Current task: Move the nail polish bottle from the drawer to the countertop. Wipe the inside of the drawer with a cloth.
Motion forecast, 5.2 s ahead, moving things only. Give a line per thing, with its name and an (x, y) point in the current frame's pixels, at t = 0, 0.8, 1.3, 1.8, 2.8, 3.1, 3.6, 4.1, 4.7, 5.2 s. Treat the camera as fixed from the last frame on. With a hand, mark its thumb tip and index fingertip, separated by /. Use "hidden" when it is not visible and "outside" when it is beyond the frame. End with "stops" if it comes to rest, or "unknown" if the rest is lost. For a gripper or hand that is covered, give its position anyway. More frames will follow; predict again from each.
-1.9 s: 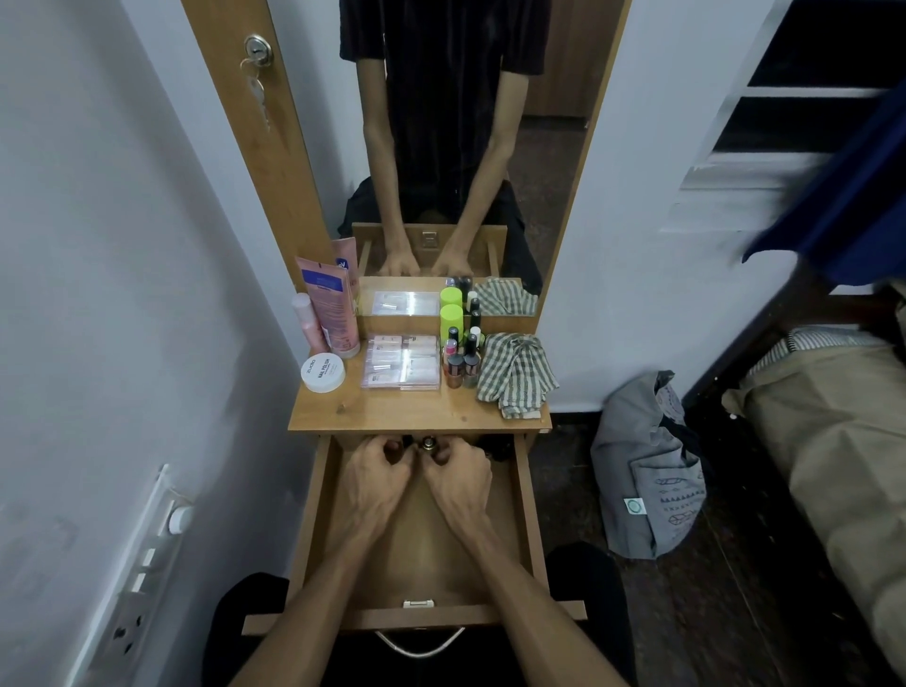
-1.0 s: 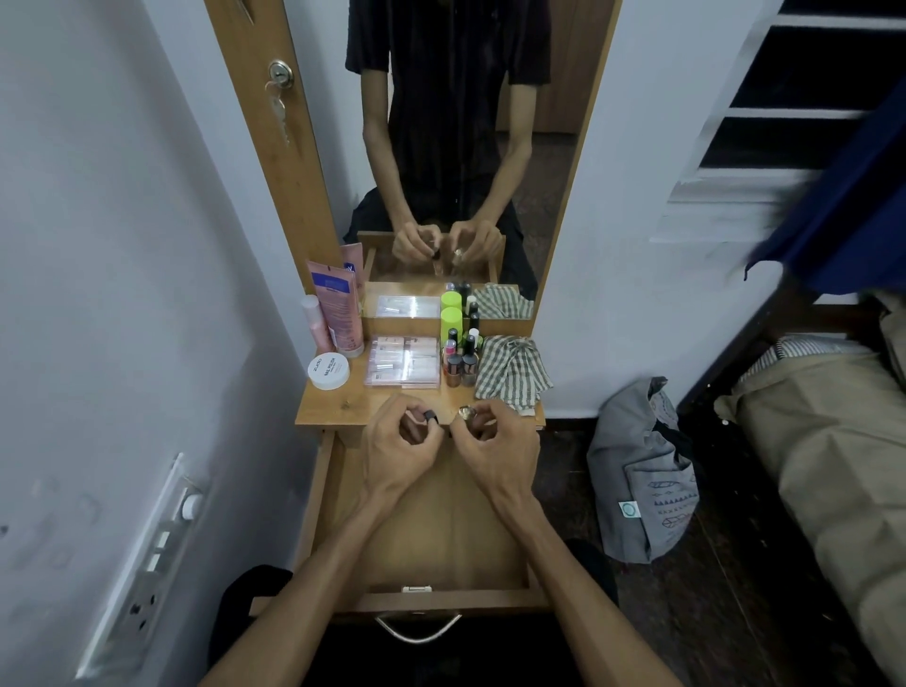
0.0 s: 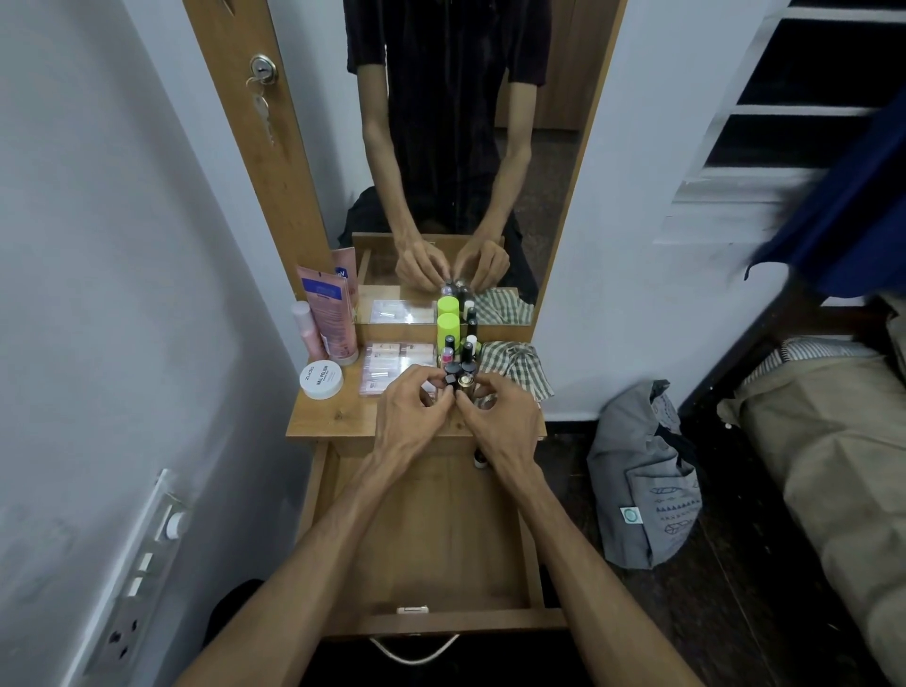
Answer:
black-capped bottle with grey label: (480, 458) (480, 458) (480, 458) (483, 455) (442, 444) (448, 402) stops
tall black bottle: (496, 454) (496, 454) (496, 454) (499, 452) (475, 442) (466, 400) stops
green and white checked cloth: (515, 368) (515, 368) (515, 368) (515, 368) (515, 368) (515, 368) (515, 368) (507, 376) (504, 393) (542, 467)
left hand: (450, 390)/(447, 380) (468, 468)/(466, 453) (487, 464)/(482, 439) (486, 468)/(483, 454) (445, 448)/(439, 439) (442, 401)/(437, 391) (450, 394)/(445, 384) (432, 403)/(431, 400) (459, 463)/(467, 462) (546, 475)/(520, 433)
right hand: (460, 387)/(474, 378) (504, 466)/(507, 457) (500, 458)/(509, 458) (499, 455)/(509, 465) (468, 444)/(483, 440) (462, 402)/(470, 394) (458, 398)/(471, 384) (516, 381)/(535, 371) (523, 381)/(530, 372) (557, 449)/(564, 448)

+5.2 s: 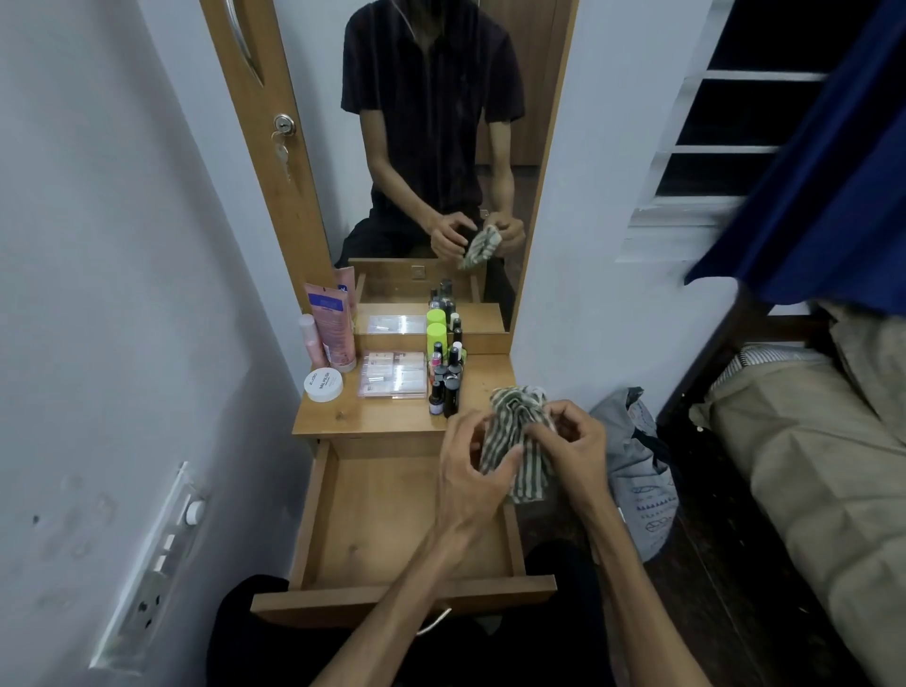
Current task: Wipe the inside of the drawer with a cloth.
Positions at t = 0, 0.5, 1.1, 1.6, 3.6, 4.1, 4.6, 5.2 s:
green and white checked cloth: (515, 439) (465, 497) (427, 515) (437, 518) hidden hidden (327, 571) (392, 584)
left hand: (519, 446)/(498, 414) (456, 453)/(460, 447) (390, 476)/(409, 480) (428, 493)/(424, 482) (318, 486)/(319, 456) (315, 480)/(321, 460) (321, 497)/(320, 459) (347, 555)/(358, 547)
right hand: (531, 430)/(536, 428) (476, 453)/(485, 470) (451, 493)/(447, 485) (436, 507)/(438, 504) unknown

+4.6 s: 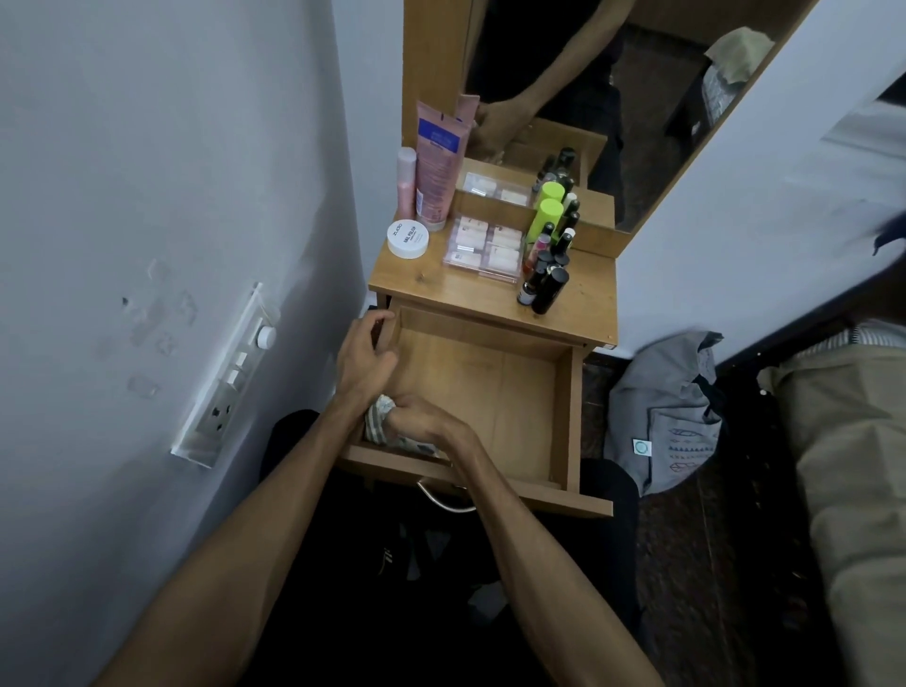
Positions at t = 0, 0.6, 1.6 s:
green and white checked cloth: (391, 428) (455, 456) (515, 370)
left hand: (390, 357)/(394, 318) (410, 419)/(420, 414) (520, 384)/(519, 355)
right hand: (385, 431)/(381, 426) (420, 435)/(408, 440) (521, 370)/(514, 361)

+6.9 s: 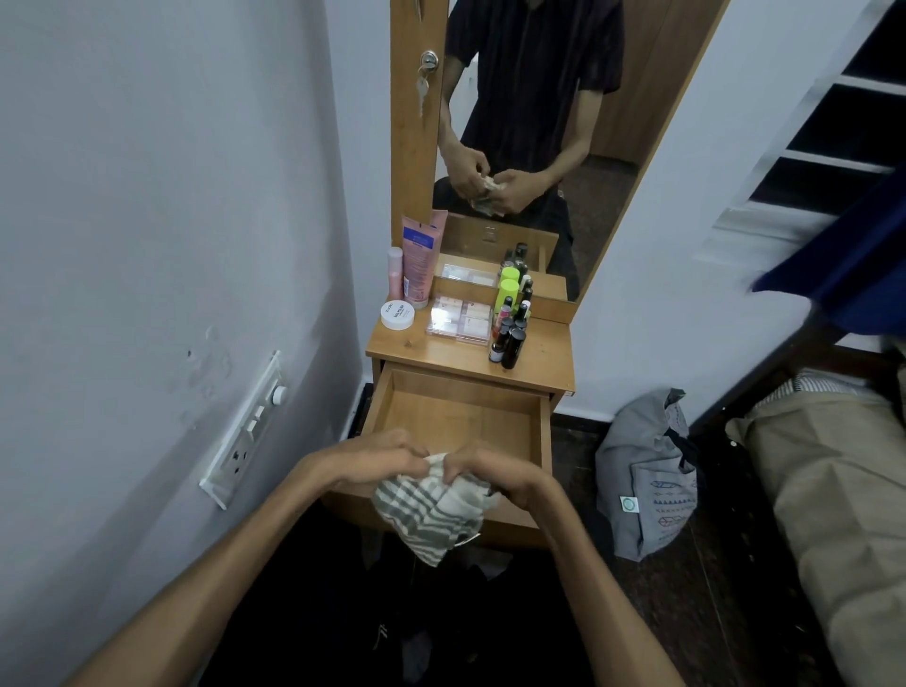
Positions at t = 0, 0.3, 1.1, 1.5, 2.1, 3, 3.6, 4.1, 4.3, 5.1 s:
green and white checked cloth: (432, 510) (430, 521) (436, 418) (434, 425) (457, 444) (499, 406) (396, 394) (368, 377) (370, 386) (358, 470)
left hand: (428, 474)/(419, 489) (432, 492)/(413, 504) (415, 356)/(419, 362) (419, 416)/(418, 371) (445, 409)/(447, 409) (376, 417)/(382, 402) (384, 406)/(383, 404) (361, 402)/(363, 362) (361, 407)/(373, 365) (321, 465)/(328, 473)
right hand: (441, 479)/(444, 485) (443, 510)/(463, 515) (446, 402)/(440, 396) (443, 427)/(441, 409) (476, 425)/(463, 434) (500, 404)/(514, 390) (402, 383)/(400, 369) (388, 385)/(377, 368) (380, 393)/(368, 373) (353, 450)/(335, 466)

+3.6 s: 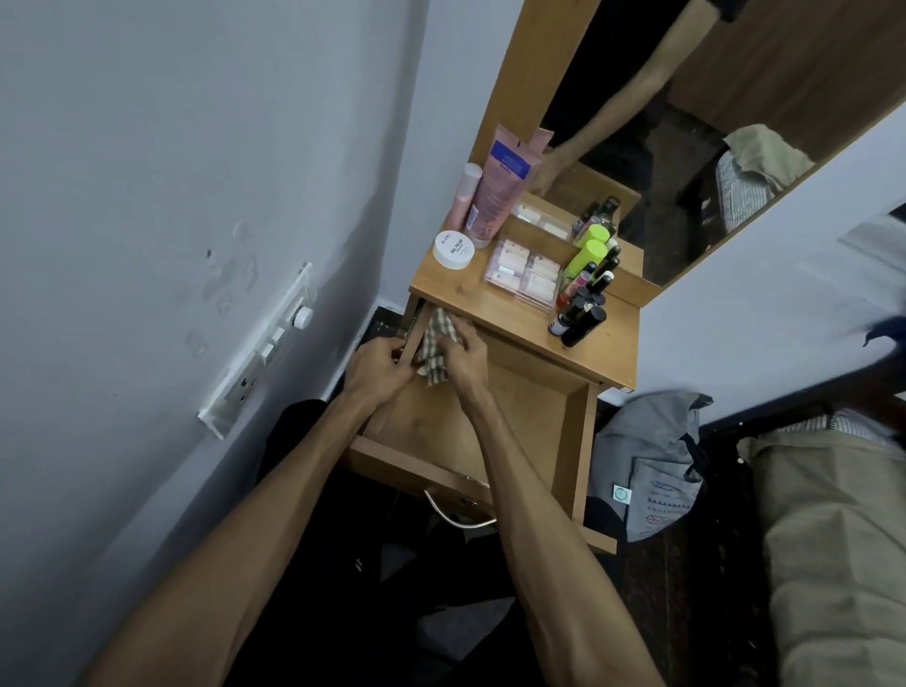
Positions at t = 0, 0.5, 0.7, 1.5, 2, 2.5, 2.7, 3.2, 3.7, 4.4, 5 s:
green and white checked cloth: (436, 346) (411, 320) (409, 330) (386, 431) (413, 445) (357, 441) (388, 452) (514, 503) (601, 539) (649, 435) (599, 409)
left hand: (421, 357)/(418, 353) (397, 348)/(409, 302) (395, 353)/(417, 306) (342, 414)/(352, 428) (368, 414)/(381, 421) (347, 462)/(344, 438) (371, 479)/(372, 455) (499, 531)/(497, 511) (583, 560)/(580, 536) (618, 431)/(629, 421) (578, 414)/(594, 401)
right hand: (446, 336)/(445, 317) (432, 335)/(423, 312) (419, 341)/(409, 314) (385, 407)/(359, 421) (424, 415)/(405, 424) (385, 422)/(352, 426) (418, 445)/(385, 443) (538, 498)/(508, 497) (626, 543)/(599, 539) (669, 452)/(659, 426) (609, 431)/(599, 400)

